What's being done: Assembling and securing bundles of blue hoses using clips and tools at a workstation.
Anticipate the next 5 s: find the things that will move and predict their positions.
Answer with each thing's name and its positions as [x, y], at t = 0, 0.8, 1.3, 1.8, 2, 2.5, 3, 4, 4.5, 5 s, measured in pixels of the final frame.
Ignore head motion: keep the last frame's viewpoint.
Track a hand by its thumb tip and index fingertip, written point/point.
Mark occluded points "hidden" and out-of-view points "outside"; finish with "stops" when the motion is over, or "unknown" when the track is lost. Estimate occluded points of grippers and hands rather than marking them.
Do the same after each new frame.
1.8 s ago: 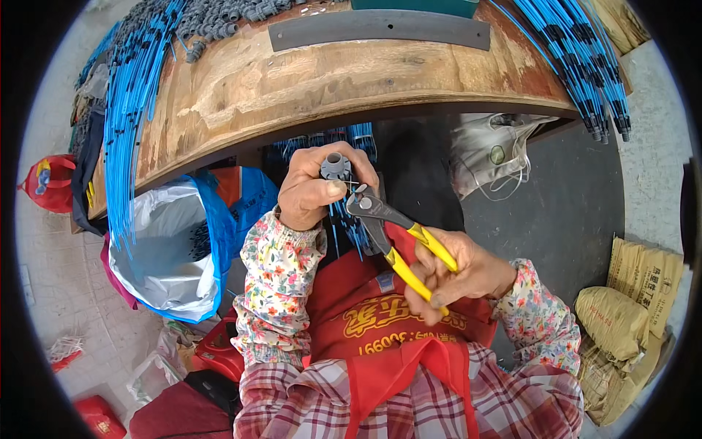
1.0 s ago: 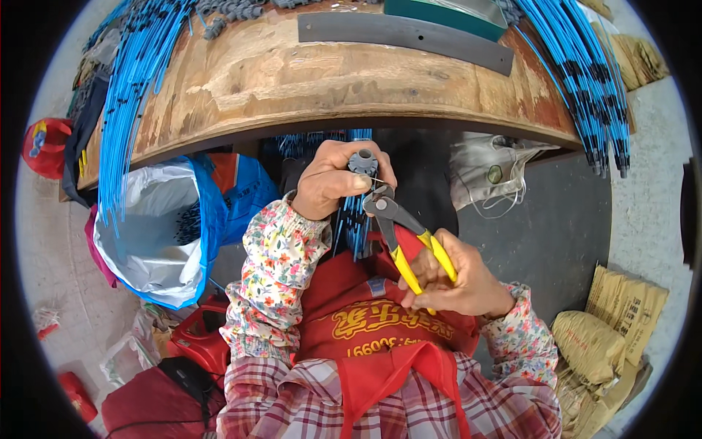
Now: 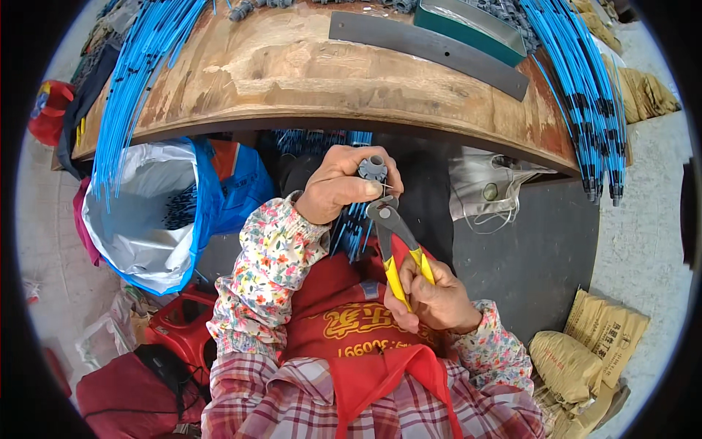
yellow-handled pliers: [397, 239] [416, 283] [415, 282] [412, 292] [411, 297] [420, 267] [411, 288] [409, 306] [419, 253] [406, 280]
bundle of blue ribs: [355, 217] [378, 235] [381, 233] [379, 236] [379, 241] [365, 222] [374, 239] [376, 257] [370, 235] [366, 240]
left hand: [381, 194]/[391, 189] [377, 254]/[389, 238] [380, 252]/[390, 237] [379, 259]/[384, 243] [385, 276]/[388, 254] [385, 260]/[387, 227] [382, 276]/[393, 242] [385, 292]/[399, 260] [390, 271]/[395, 234] [382, 280]/[391, 243]
right hand: [420, 276]/[408, 291] [464, 305]/[417, 317] [440, 314]/[416, 317] [429, 346]/[424, 330] [448, 364]/[416, 332] [426, 305]/[433, 269] [421, 345]/[407, 316] [426, 352]/[403, 329] [415, 324]/[408, 286] [421, 341]/[402, 309]

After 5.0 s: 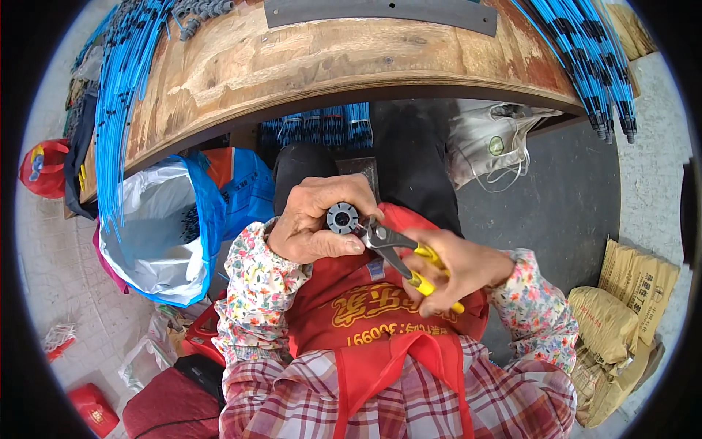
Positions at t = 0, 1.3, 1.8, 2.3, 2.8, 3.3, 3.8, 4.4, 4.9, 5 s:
yellow-handled pliers: [404, 256] [393, 254] [398, 267] [402, 277] [395, 270] [398, 249] [413, 250] [414, 229] stops
bundle of blue ribs: [342, 219] [330, 210] [338, 222] [340, 228] [342, 219] [327, 220] [348, 230] [344, 212] stops
left hand: [362, 261]/[375, 219] [339, 247]/[368, 207] [351, 262]/[375, 219] [352, 271]/[376, 222] [351, 256]/[373, 218] [298, 200]/[356, 211] [351, 208]/[368, 214] [333, 163]/[371, 190] [341, 181]/[378, 193] [341, 175]/[376, 191]
right hand: [426, 321]/[404, 287] [434, 286]/[423, 263] [436, 285]/[415, 298] [442, 296]/[417, 317] [430, 300]/[416, 311] [418, 298]/[417, 286] [433, 302]/[439, 294] [428, 277]/[432, 271] [436, 276]/[443, 272] [435, 273]/[445, 268]

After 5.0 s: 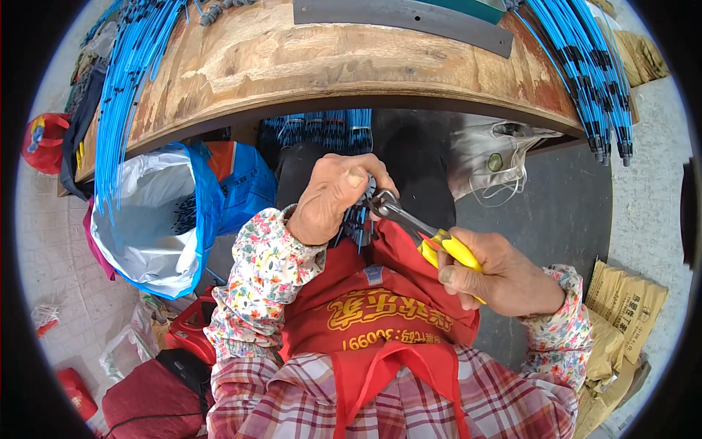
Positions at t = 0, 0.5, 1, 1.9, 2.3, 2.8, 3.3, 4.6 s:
yellow-handled pliers: [423, 230] [391, 224] [374, 226] [378, 210] [412, 224] [419, 179] [437, 50] [444, 56]
bundle of blue ribs: [358, 215] [349, 202] [342, 198] [337, 199] [353, 216] [349, 203] [321, 192] [435, 232]
left hand: [360, 175]/[385, 195] [313, 144]/[362, 166] [275, 153]/[348, 165] [285, 124]/[339, 150] [330, 168]/[363, 184] [345, 161]/[359, 156] [321, 156]/[297, 132] [254, 171]/[274, 169]
right hand: [439, 276]/[448, 273] [391, 274]/[407, 257] [376, 276]/[391, 256] [392, 259]/[406, 235] [432, 275]/[446, 257] [438, 245]/[447, 225] [470, 85]/[480, 63] [395, 290]/[447, 204]

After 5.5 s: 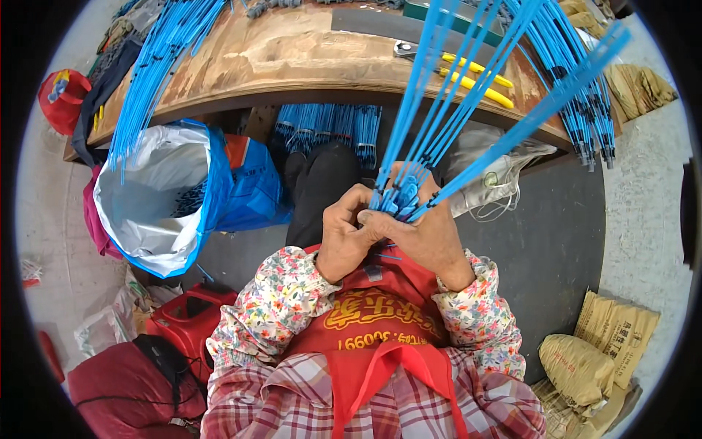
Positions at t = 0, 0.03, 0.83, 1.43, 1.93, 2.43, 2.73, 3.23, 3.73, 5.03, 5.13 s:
bundle of blue ribs: [422, 165] [415, 170] [295, 182] [313, 202] [316, 204] [325, 204] [336, 204] [346, 195] [360, 183] [342, 164] [341, 165]
left hand: [391, 226]/[382, 203] [388, 223]/[381, 202] [306, 182]/[329, 199] [328, 203]/[346, 211] [341, 204]/[352, 201] [347, 209]/[358, 208] [347, 202]/[349, 202] [352, 214]/[352, 218] [369, 191]/[366, 198] [354, 197]/[357, 191] [355, 197]/[357, 190]
right hand: [365, 219]/[389, 175] [367, 218]/[389, 172] [376, 239]/[372, 191] [360, 240]/[360, 232] [358, 232]/[362, 222] [367, 227]/[370, 218] [356, 237]/[365, 228] [363, 233]/[375, 230] [390, 223]/[392, 216] outside outside

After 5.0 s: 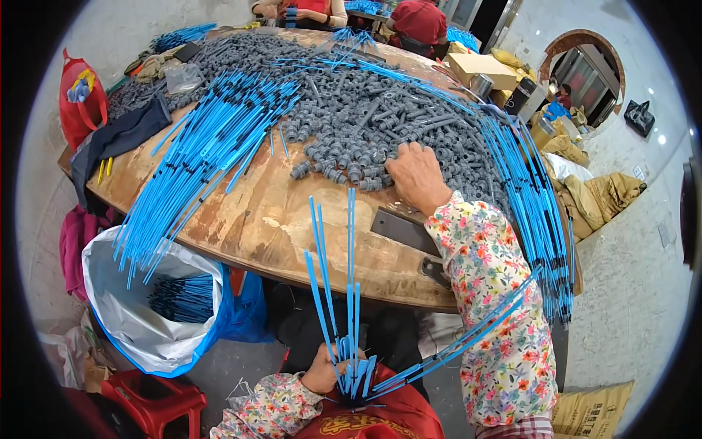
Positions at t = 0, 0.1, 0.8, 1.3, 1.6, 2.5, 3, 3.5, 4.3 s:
bundle of blue ribs: [349, 335] [348, 335] [344, 344] [323, 341] [336, 355] [341, 378] [318, 376] [290, 391] [293, 391]
gray notched plastic hub: hidden hidden [465, 155] [386, 344] [378, 360] [366, 382] [344, 378] [322, 389] [327, 388]
left hand: [358, 364]/[359, 358] [358, 364]/[359, 357] [354, 356]/[356, 358] [322, 351]/[338, 354] [326, 368]/[357, 366] [348, 390]/[356, 379] [332, 384]/[348, 369] [308, 389]/[324, 378] [315, 384]/[329, 374]
right hand: [398, 172]/[399, 170] [401, 171]/[400, 168] [465, 170]/[468, 166] [399, 358]/[390, 352] [383, 378]/[377, 370] [379, 396]/[385, 391] [361, 396]/[364, 392] [327, 409]/[332, 402] [332, 402]/[341, 401]

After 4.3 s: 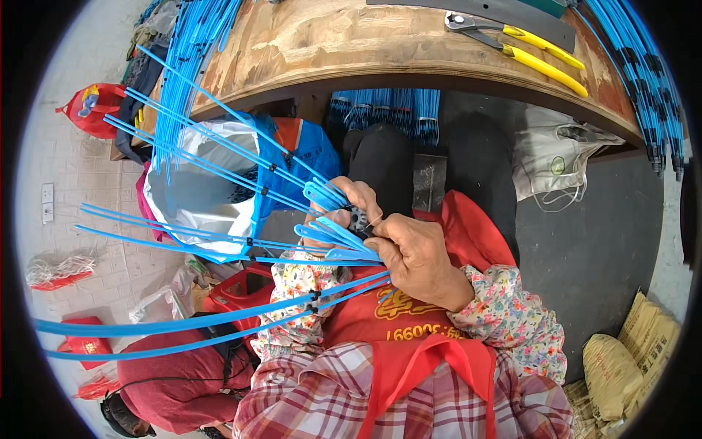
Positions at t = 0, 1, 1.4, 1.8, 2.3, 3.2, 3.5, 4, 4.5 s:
bundle of blue ribs: [313, 228] [326, 225] [355, 197] [397, 200] [404, 207] [425, 170] [427, 170] [456, 191] [461, 194]
gray notched plastic hub: [358, 221] [372, 215] [395, 205] [430, 206] [432, 216] [420, 181] [433, 193] [446, 215] [450, 217]
left hand: [341, 216]/[359, 199] [349, 220]/[366, 200] [379, 210]/[391, 177] [432, 230]/[421, 164] [427, 231]/[417, 173] [438, 208]/[429, 158] [447, 207]/[429, 163] [458, 235]/[436, 173] [434, 261]/[436, 197]
right hand: [369, 241]/[380, 239] [382, 238]/[402, 234] [404, 216]/[411, 191] [430, 220]/[432, 202] [436, 238]/[427, 209] [460, 187]/[464, 178] [452, 228]/[465, 201] [452, 231]/[471, 203] [444, 233]/[455, 202]

